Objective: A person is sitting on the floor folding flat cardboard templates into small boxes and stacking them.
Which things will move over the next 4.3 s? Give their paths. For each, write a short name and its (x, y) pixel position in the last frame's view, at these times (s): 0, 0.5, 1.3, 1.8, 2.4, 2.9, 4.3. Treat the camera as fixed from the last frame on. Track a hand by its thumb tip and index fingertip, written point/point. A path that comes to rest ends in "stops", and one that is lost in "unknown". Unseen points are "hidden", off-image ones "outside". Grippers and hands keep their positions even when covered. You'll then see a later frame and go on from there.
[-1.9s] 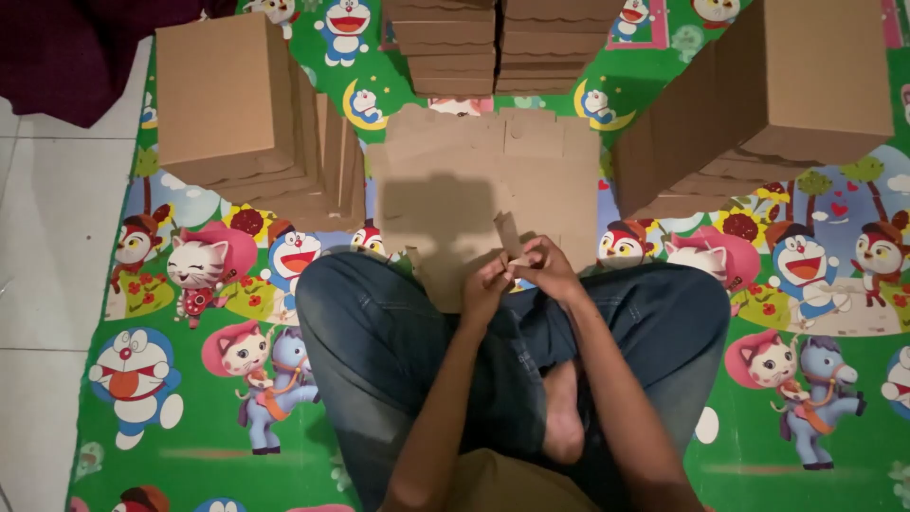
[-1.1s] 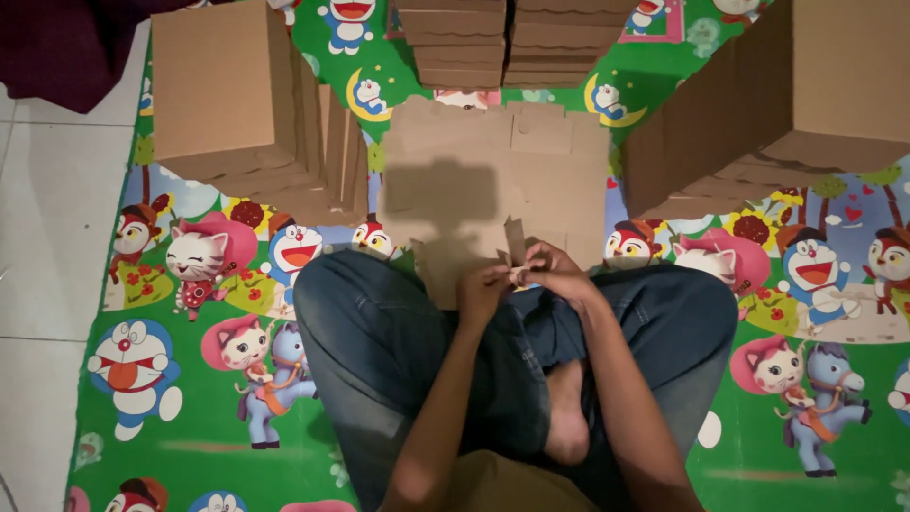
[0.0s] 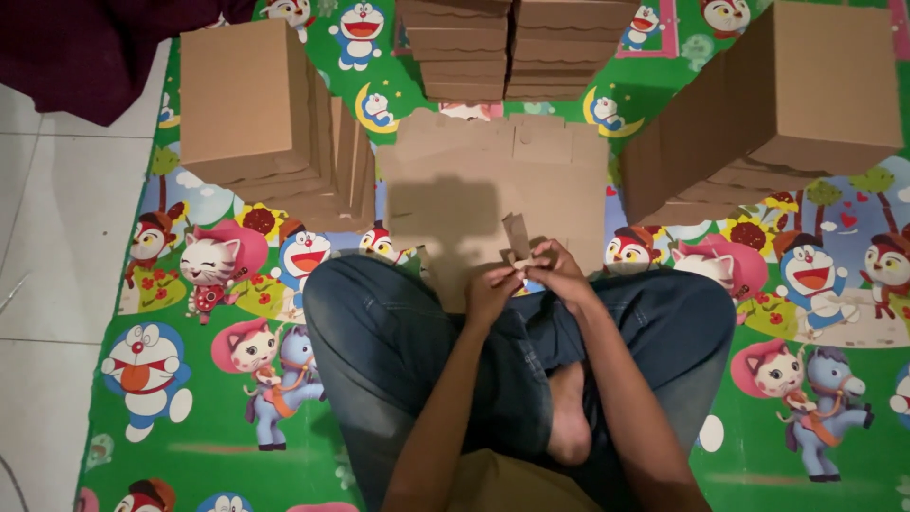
right hand: (522, 271)/(534, 254) (517, 273)/(525, 252) (514, 270)/(523, 243) (515, 275)/(525, 244) (513, 281)/(521, 249) (515, 278)/(527, 247) (522, 280)/(525, 276)

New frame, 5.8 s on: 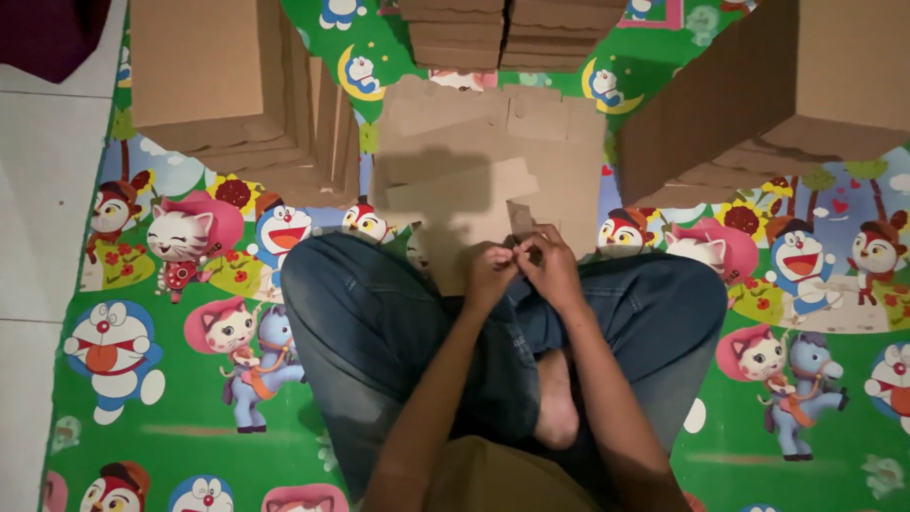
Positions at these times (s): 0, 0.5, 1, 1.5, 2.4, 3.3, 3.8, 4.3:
brown cardboard box template: (462, 225) (462, 226) (465, 228) (461, 228) (474, 214) (476, 213) (471, 216) (468, 221)
left hand: (522, 264)/(514, 254) (509, 266)/(514, 260) (515, 257)/(514, 251) (517, 257)/(517, 252) (522, 195)/(504, 186) (523, 233)/(519, 223) (515, 225)/(507, 218) (506, 239)/(506, 230)
right hand: (518, 251)/(527, 251) (515, 249)/(531, 226) (524, 262)/(528, 257) (525, 253)/(533, 240) (528, 237)/(532, 236) (523, 225)/(533, 232) (520, 234)/(523, 227) (524, 270)/(511, 245)

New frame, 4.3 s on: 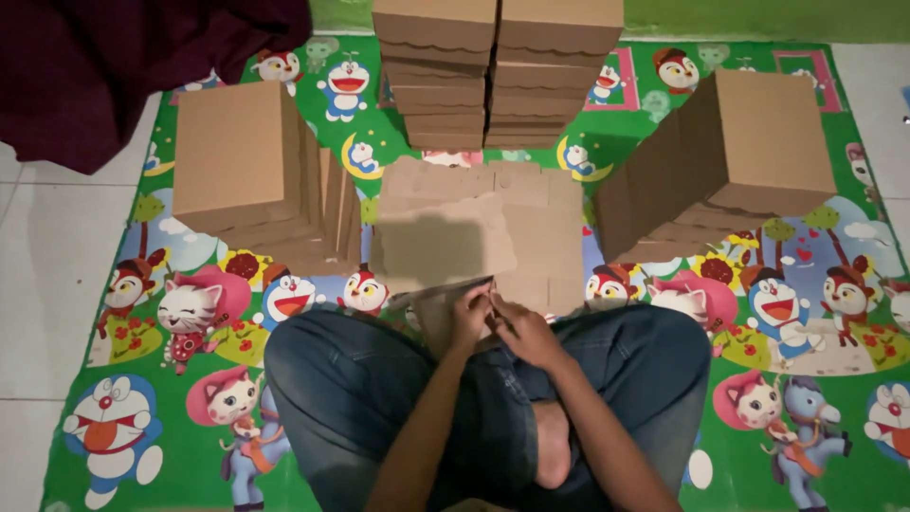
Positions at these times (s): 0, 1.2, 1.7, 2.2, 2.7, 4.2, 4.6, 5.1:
brown cardboard box template: (448, 279) (460, 269) (456, 269) (449, 290) (444, 289) (450, 272) (526, 226) (454, 253)
left hand: (487, 294)/(486, 285) (519, 320)/(512, 318) (489, 301)/(486, 301) (481, 301)/(456, 282) (487, 312)/(475, 317) (523, 297)/(508, 292) (538, 291)/(538, 296) (467, 326)/(472, 311)
right hand: (502, 323)/(488, 300) (514, 245)/(520, 237) (521, 240)/(527, 229) (505, 306)/(500, 296) (512, 298)/(509, 296) (521, 307)/(529, 308) (618, 269)/(595, 262) (516, 297)/(516, 279)

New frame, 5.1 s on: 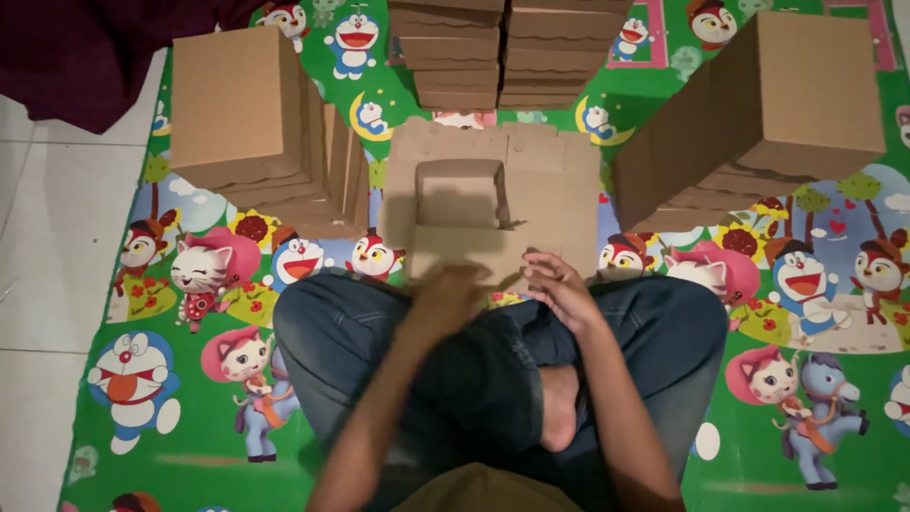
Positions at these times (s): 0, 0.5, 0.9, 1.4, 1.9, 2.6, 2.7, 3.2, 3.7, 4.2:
brown cardboard box template: (464, 228) (453, 223) (452, 224) (448, 224) (443, 226) (446, 226) (451, 226) (471, 233) stops
left hand: (476, 302)/(481, 287) (481, 288)/(478, 290) (490, 292)/(489, 284) (489, 291)/(487, 281) (491, 287)/(483, 275) (480, 292)/(484, 271) (476, 297)/(482, 275) (472, 303)/(477, 286) (497, 268)/(492, 268) (492, 272)/(490, 273)
right hand: (527, 274)/(527, 255) (508, 280)/(509, 268) (500, 284)/(505, 265) (503, 281)/(505, 262) (493, 287)/(495, 280) (508, 277)/(502, 268) (510, 271)/(507, 261) (517, 260)/(528, 255) (525, 261)/(529, 261) (537, 257)/(535, 259)

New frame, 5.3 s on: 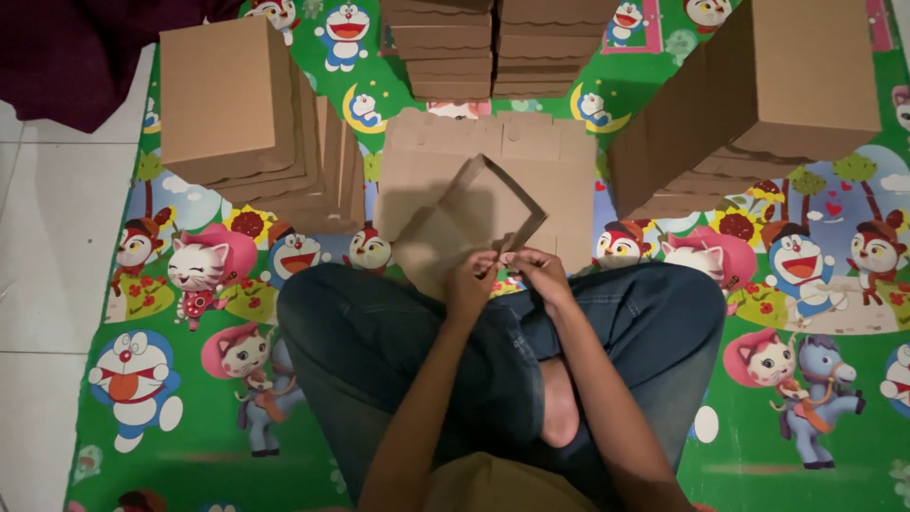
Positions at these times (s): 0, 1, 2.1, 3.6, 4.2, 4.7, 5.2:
brown cardboard box template: (466, 228) (468, 229) (465, 229) (529, 219) (499, 231) stops
left hand: (498, 269)/(494, 257) (500, 270)/(499, 263) (491, 262)/(491, 250) (478, 272)/(492, 255) (449, 267)/(460, 248) (448, 268)/(465, 254) (452, 231)/(438, 221)
right hand: (506, 260)/(509, 257) (504, 268)/(509, 271) (499, 269)/(504, 261) (584, 248)/(578, 240) (524, 261)/(531, 237) (531, 244)/(536, 239) (552, 221)/(546, 224)

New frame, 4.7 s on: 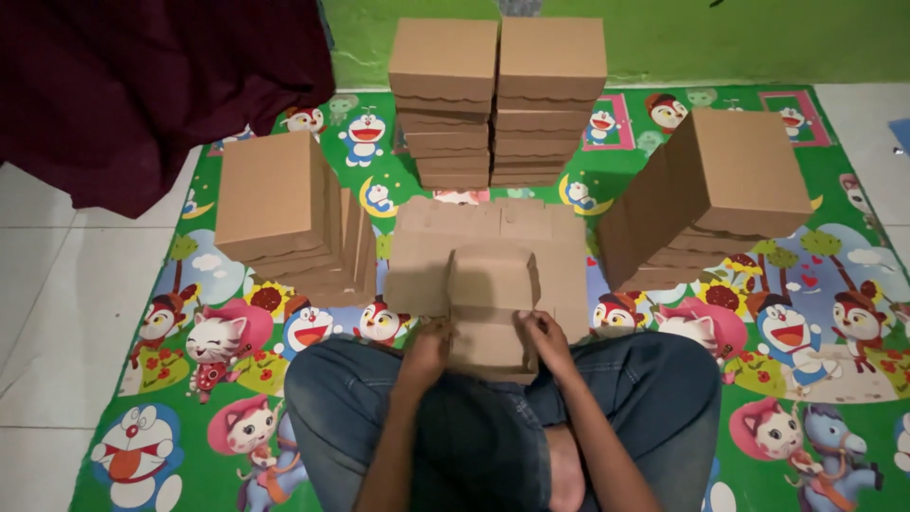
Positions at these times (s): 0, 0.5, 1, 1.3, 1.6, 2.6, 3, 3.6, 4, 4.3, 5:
brown cardboard box template: (492, 309) (488, 307) (502, 298) (501, 298) (495, 309) (490, 300) (489, 304) (486, 298) (484, 302) (480, 306) (481, 325)
left hand: (444, 338)/(461, 325) (448, 303)/(435, 293) (458, 258)/(455, 258) (464, 292)/(465, 264) (450, 319)/(458, 289) (450, 318)/(451, 325) (451, 321)/(450, 324) (454, 348)/(448, 349) (458, 330)/(437, 327) (442, 285)/(432, 272) (437, 321)/(432, 299)
right hand: (524, 314)/(529, 309) (542, 292)/(537, 294) (544, 262)/(540, 255) (551, 291)/(541, 260) (548, 316)/(529, 288) (520, 328)/(523, 331) (531, 307)/(533, 316) (528, 347)/(541, 340) (537, 307)/(556, 315) (523, 269)/(533, 268) (529, 320)/(525, 298)

